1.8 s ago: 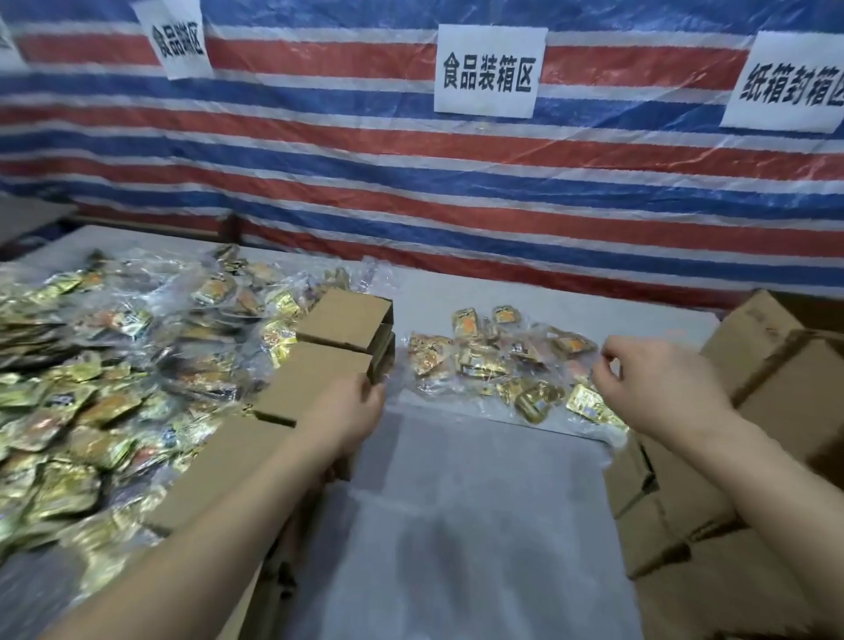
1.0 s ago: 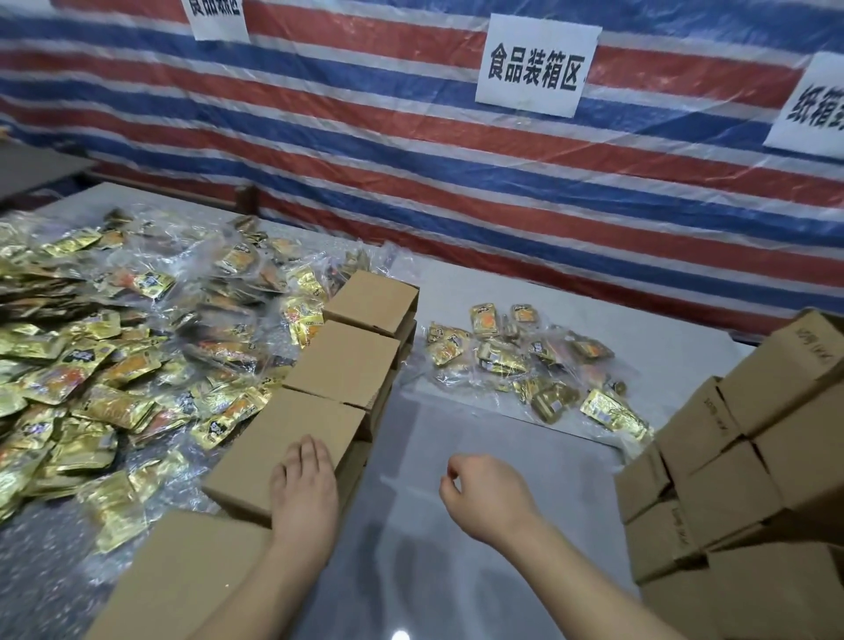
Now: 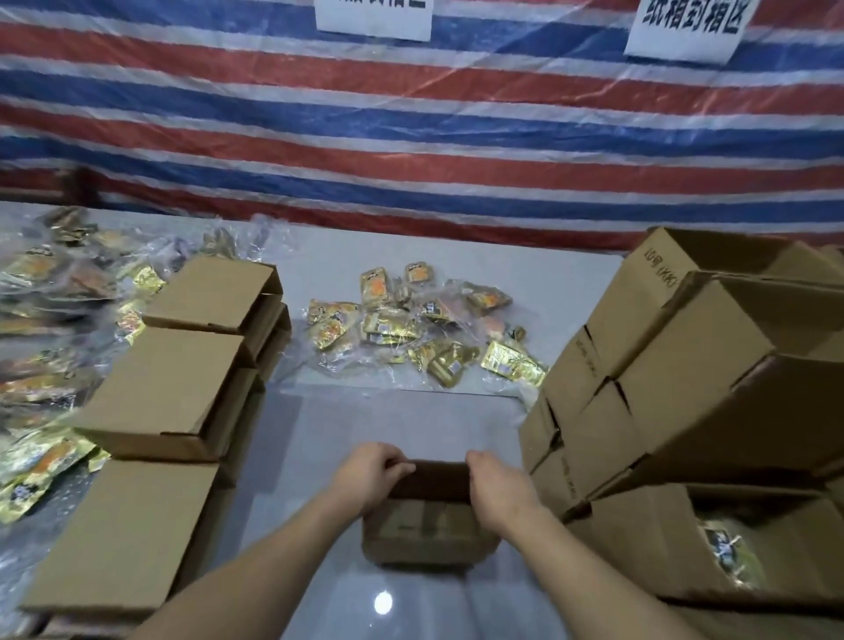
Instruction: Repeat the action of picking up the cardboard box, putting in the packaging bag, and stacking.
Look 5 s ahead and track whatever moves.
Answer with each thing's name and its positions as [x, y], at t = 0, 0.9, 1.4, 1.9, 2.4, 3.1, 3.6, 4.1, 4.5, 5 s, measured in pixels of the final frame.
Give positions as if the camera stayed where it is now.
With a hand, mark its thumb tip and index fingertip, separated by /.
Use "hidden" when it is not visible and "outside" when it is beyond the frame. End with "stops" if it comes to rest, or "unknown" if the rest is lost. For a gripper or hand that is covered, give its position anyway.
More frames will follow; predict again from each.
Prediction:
open brown cardboard box: [429, 517] hidden hidden [449, 421] [449, 421] [429, 499] [428, 541] [430, 560] [434, 571] [431, 575]
clear bag of gold snack packets: [442, 360] [442, 354] [458, 361] [504, 327] [507, 398] [402, 501] [403, 536] [404, 564] [392, 576] [393, 571]
left hand: [413, 461]/[408, 468] [466, 378]/[449, 343] [458, 386]/[438, 360] [502, 347]/[513, 300] [410, 422]/[400, 399] [380, 465]/[395, 468] [387, 491]/[397, 499] [386, 509]/[394, 511] [380, 512]/[390, 516] [378, 516]/[384, 526]
right hand: [477, 476]/[468, 471] [481, 390]/[484, 403] [483, 385]/[484, 395] [514, 333]/[475, 327] [488, 390]/[490, 379] [413, 506]/[398, 501] [399, 548]/[401, 544] [389, 585]/[391, 557] [393, 587]/[408, 574] [419, 558]/[415, 559]

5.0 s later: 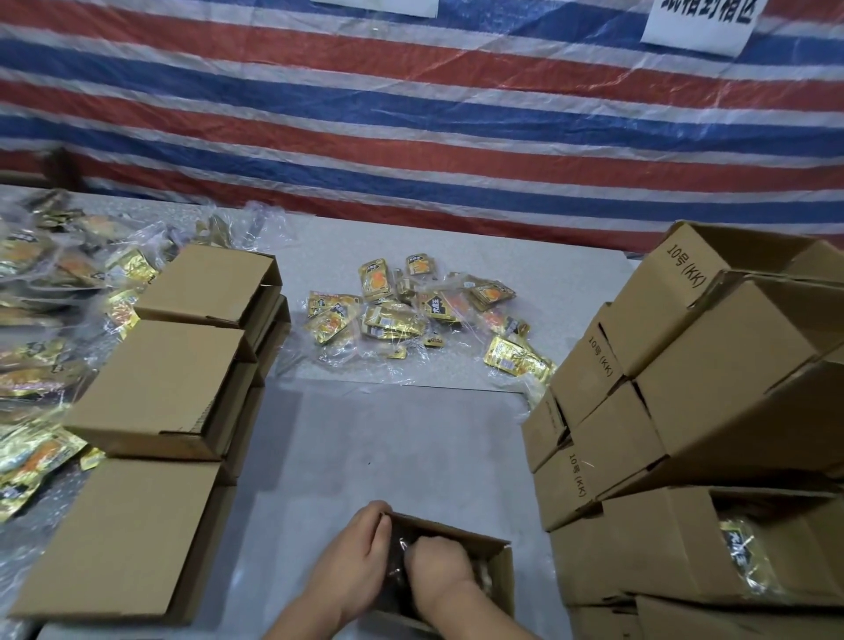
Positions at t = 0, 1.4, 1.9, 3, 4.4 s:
open brown cardboard box: [444, 578] [437, 546] hidden hidden [439, 576]
clear bag of gold snack packets: [400, 570] [435, 554] hidden hidden hidden
clear bag of gold snack packets: [533, 391] [533, 391] [541, 385] [450, 393] [409, 553]
left hand: [387, 517]/[394, 526] [431, 427]/[428, 414] [528, 411]/[548, 385] [451, 346]/[447, 362] [398, 516]/[411, 527]
right hand: [427, 557]/[421, 558] [465, 487]/[471, 510] [492, 446]/[489, 441] [422, 442]/[473, 381] [421, 576]/[412, 569]

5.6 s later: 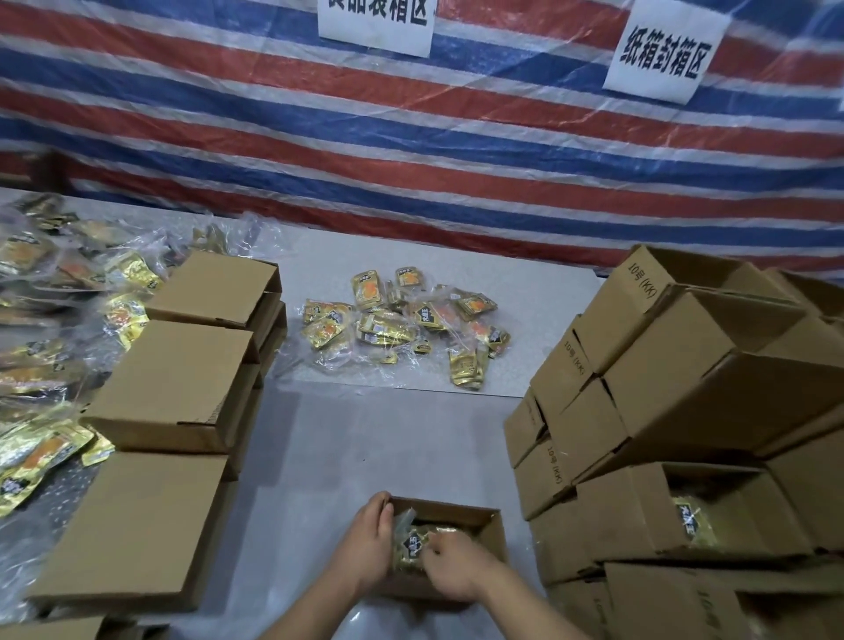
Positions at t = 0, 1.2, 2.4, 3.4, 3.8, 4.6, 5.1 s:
open brown cardboard box: [439, 550] [504, 422] [720, 432] [757, 458] [729, 472] stops
open brown cardboard box: [66, 631] [66, 631] [66, 631] [66, 631] [66, 631] [66, 631] outside
clear bag of gold snack packets: [425, 541] outside outside outside hidden hidden hidden
left hand: [388, 503]/[392, 500] [522, 410]/[536, 384] [806, 428]/[755, 410] [816, 424]/[741, 386] [568, 379]/[576, 380] [105, 538]/[75, 510] outside
right hand: [422, 543]/[424, 558] [666, 428]/[643, 418] outside outside [646, 306]/[648, 318] [212, 492]/[214, 492] outside/[57, 588]

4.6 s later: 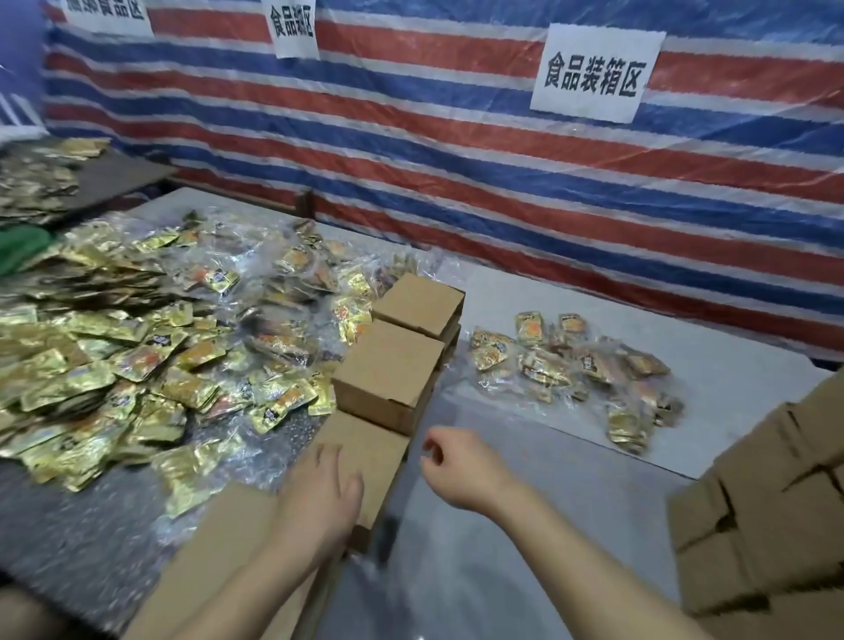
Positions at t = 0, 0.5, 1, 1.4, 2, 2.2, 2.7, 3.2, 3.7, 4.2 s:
open brown cardboard box: [222, 567] [213, 592] [460, 493] [648, 535] [569, 555] [567, 556] hidden hidden hidden [602, 520]
clear bag of gold snack packets: [628, 426] [628, 426] [628, 426] [628, 426] [628, 426] [628, 426] [628, 426] [639, 426] [642, 417] [659, 433]
left hand: [355, 464]/[335, 439] [320, 574]/[282, 504] [452, 504]/[459, 439] [575, 492]/[585, 491] [540, 512]/[533, 519] [543, 511]/[537, 519] [640, 430]/[606, 408] [638, 449]/[611, 408] [632, 432]/[630, 431] [663, 465]/[655, 418]
right hand: [428, 456]/[425, 457] [341, 550]/[311, 490] [515, 467]/[489, 427] [693, 512]/[682, 509] [613, 542]/[612, 546] [612, 540]/[609, 536] [670, 483]/[659, 489] [665, 501]/[662, 505] [645, 423]/[660, 442] [654, 412]/[637, 416]

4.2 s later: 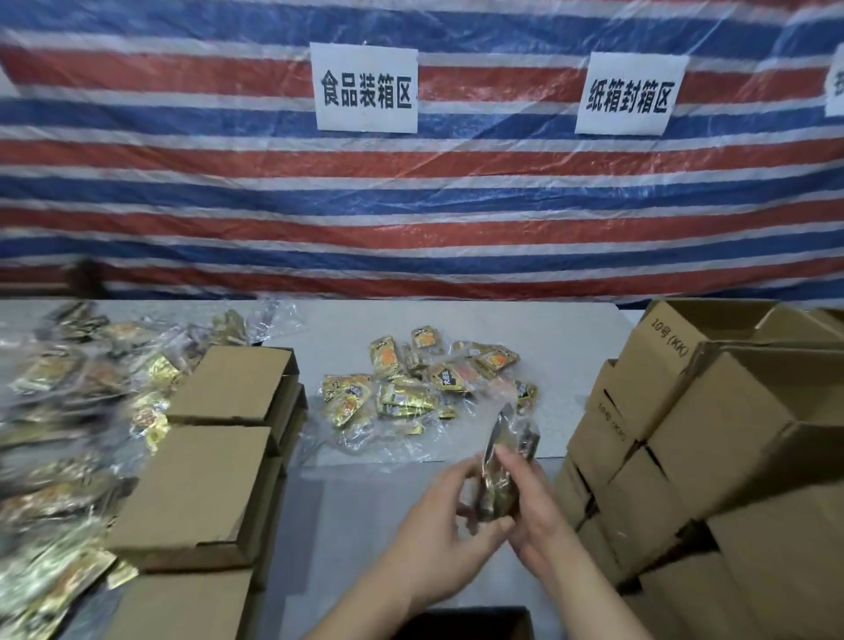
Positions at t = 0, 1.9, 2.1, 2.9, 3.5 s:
open brown cardboard box: [462, 625] hidden [455, 631] [463, 601] hidden
clear bag of gold snack packets: [502, 468] hidden [460, 628] [460, 628] hidden

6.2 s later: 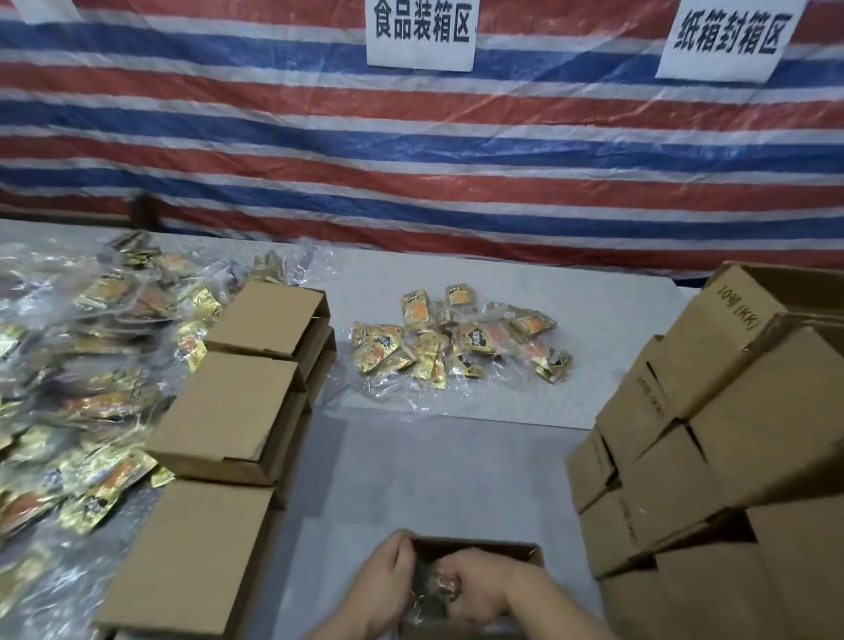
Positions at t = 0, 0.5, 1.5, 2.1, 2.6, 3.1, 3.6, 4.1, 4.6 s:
open brown cardboard box: hidden [472, 600] [470, 598] [474, 584] [463, 586] [488, 606] outside hidden hidden
clear bag of gold snack packets: hidden [459, 613] [446, 588] [469, 589] [469, 589] [469, 589] [469, 589] hidden hidden

